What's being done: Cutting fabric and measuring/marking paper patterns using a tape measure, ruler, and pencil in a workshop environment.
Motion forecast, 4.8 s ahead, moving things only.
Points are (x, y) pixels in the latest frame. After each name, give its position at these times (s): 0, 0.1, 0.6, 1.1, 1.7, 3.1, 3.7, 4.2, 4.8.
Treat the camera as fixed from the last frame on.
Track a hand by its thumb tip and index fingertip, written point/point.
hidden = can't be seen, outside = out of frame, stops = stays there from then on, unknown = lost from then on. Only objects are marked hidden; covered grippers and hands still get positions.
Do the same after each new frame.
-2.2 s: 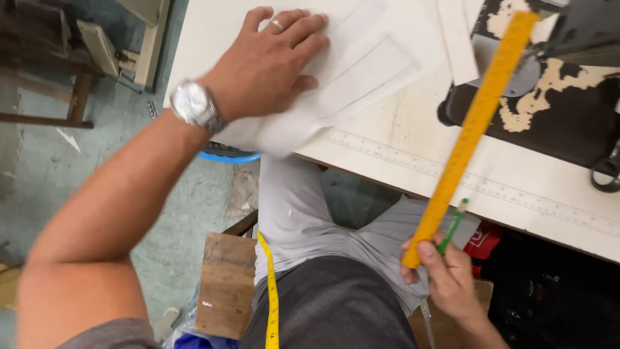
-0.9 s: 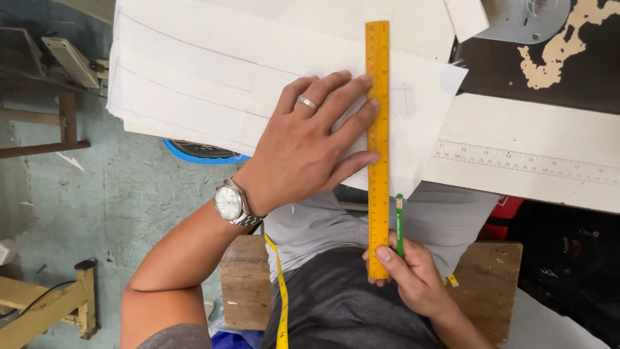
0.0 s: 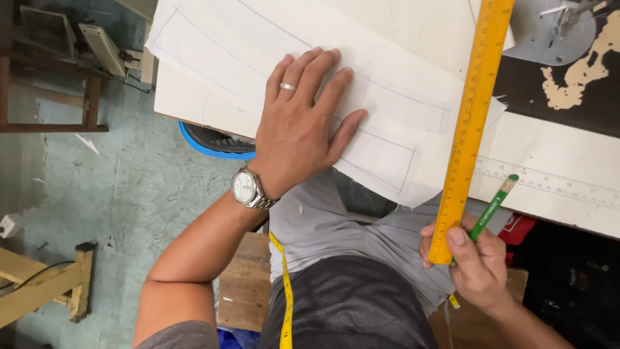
yellow ruler: (472, 116) (475, 115) (501, 94) (505, 88) (509, 87) (397, 178) (403, 170) (401, 164) (402, 162)
green pencil: (484, 219) (488, 215) (489, 202) (486, 197) (496, 180) (406, 261) (583, 214) (511, 133) (536, 130)
white fabric piece with traced pattern outlines: (320, 87) (321, 92) (313, 87) (306, 77) stops
left hand: (366, 110)/(348, 76) (363, 113)/(351, 81) (364, 121)/(354, 97) (361, 116)/(344, 89) (357, 113)/(338, 86) (418, 148)/(411, 102) (419, 149)/(413, 97) (417, 144)/(414, 91) (419, 144)/(415, 91)
right hand: (454, 234)/(426, 234) (454, 230)/(424, 229) (457, 209)/(424, 211) (456, 201)/(430, 200) (462, 184)/(437, 185) (392, 274)/(368, 273) (503, 200)/(508, 190) (476, 104)/(486, 95) (484, 103)/(496, 93)

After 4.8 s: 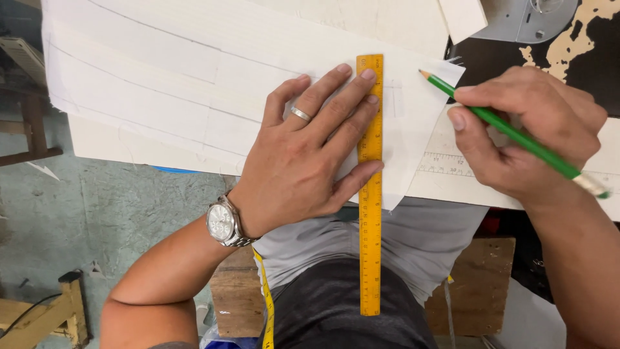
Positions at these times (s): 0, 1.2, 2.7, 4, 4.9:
green pencil: (513, 134) (500, 126) (494, 130) (442, 156) (440, 152)
right hand: (452, 106)/(465, 92) (457, 101)/(462, 86) (452, 103)/(453, 90) (418, 141)/(419, 124) (419, 137)/(418, 121)

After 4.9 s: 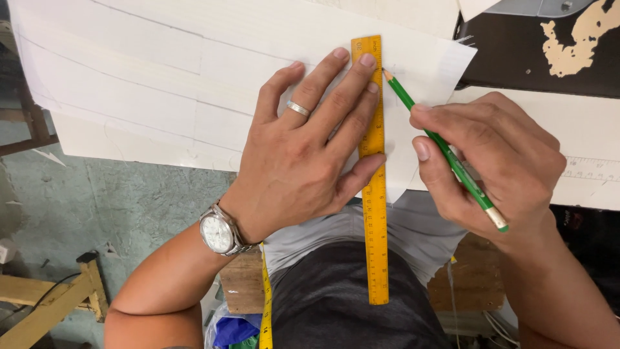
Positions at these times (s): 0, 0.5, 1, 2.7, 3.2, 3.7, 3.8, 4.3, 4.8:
yellow ruler: (373, 172) (373, 171) (375, 169) (439, 183) (468, 158) (404, 203) (388, 219) (367, 233) (366, 228)
green pencil: (445, 149) (442, 145) (447, 183) (474, 283) (481, 271) (450, 289) (439, 298) (429, 307) (425, 304)
white fabric piece with traced pattern outlines: (227, 83) (227, 83) (227, 83) (232, 90) (273, 75) (282, 73) stops
left hand: (389, 151)/(377, 87) (390, 150)/(375, 88) (390, 150)/(375, 89) (203, 85)/(147, 48) (229, 56)/(194, 34) unknown
right hand: (421, 132)/(421, 114) (419, 125)/(418, 111) (426, 155)/(416, 146) (442, 271)/(418, 270) (439, 257)/(421, 252) (415, 286)/(407, 285) (403, 296)/(395, 298) (391, 302)/(381, 305) (389, 299)/(378, 301)

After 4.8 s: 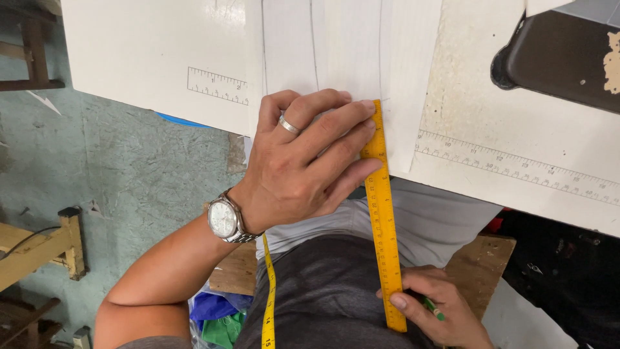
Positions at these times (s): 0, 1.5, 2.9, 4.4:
yellow ruler: (384, 216) (389, 219) (378, 215) (455, 201)
green pencil: (426, 303) (431, 310) (419, 307) (468, 300)
white fabric piece with traced pattern outlines: (339, 31) (339, 31) (339, 31) outside
left hand: (385, 156)/(371, 127) (346, 154)/(330, 142) (383, 162)/(362, 131) outside
right hand: (391, 293)/(376, 294) (393, 296)/(378, 297) (379, 294)/(365, 296) (427, 274)/(408, 268)

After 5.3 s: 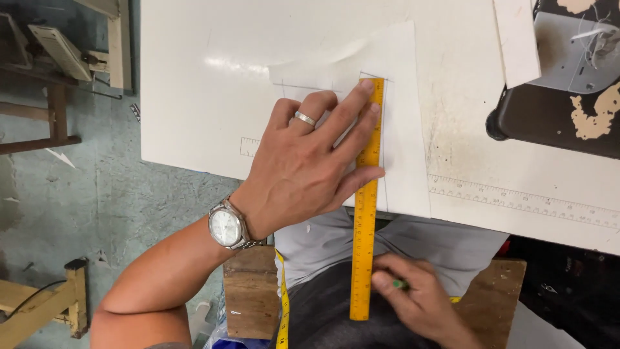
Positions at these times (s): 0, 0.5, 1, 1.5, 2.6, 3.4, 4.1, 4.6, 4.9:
yellow ruler: (365, 200) (366, 190) (368, 182) (369, 179) (368, 178) (362, 197) (523, 168) (486, 182) (383, 197)
green pencil: (395, 283) (548, 150) (510, 84) (507, 85) (502, 86) (556, 220) (503, 252) (478, 266) (403, 260)
white fabric piece with traced pattern outlines: (349, 179) (349, 179) (349, 179) (349, 179) (349, 179) (349, 179) (335, 125) (312, 119) (297, 114)
left hand: (386, 169)/(371, 111) (386, 164)/(380, 105) (388, 159)/(381, 100) (387, 159)/(380, 101) (388, 157)/(381, 102) (379, 160)/(357, 114) (316, 87)/(334, 57) unknown
right hand: (374, 277)/(367, 275) (483, 148)/(488, 122) (412, 75)/(417, 70) (408, 76)/(413, 76) (403, 83)/(410, 78) (462, 225)/(450, 244) (467, 267)/(441, 263) (450, 278)/(424, 272) (390, 278)/(372, 282)

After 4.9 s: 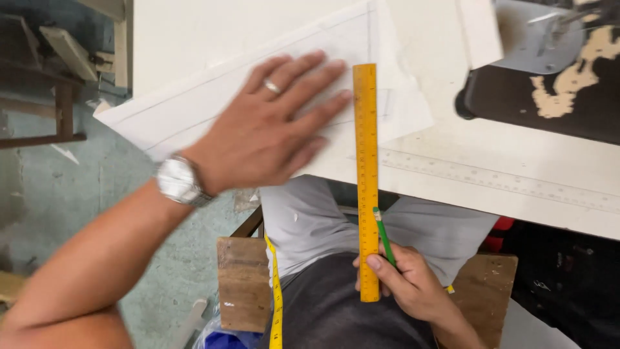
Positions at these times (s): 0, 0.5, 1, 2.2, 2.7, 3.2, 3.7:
yellow ruler: (367, 182) (367, 177) (371, 169) (374, 165) stops
green pencil: (386, 242) (520, 243) (452, 130) (455, 130) (454, 130) (453, 132) (452, 162)
white fabric piece with traced pattern outlines: (281, 97) (297, 101) stops
left hand: (328, 144)/(351, 94) (375, 154)/(365, 97) (377, 149)/(370, 91) (384, 153)/(372, 88) stops
right hand: (372, 259)/(356, 265) (437, 205)/(438, 203) (400, 105)/(405, 93) (411, 101)/(409, 92) (410, 98)/(408, 91) (409, 99)/(407, 91) (409, 125)/(405, 121)

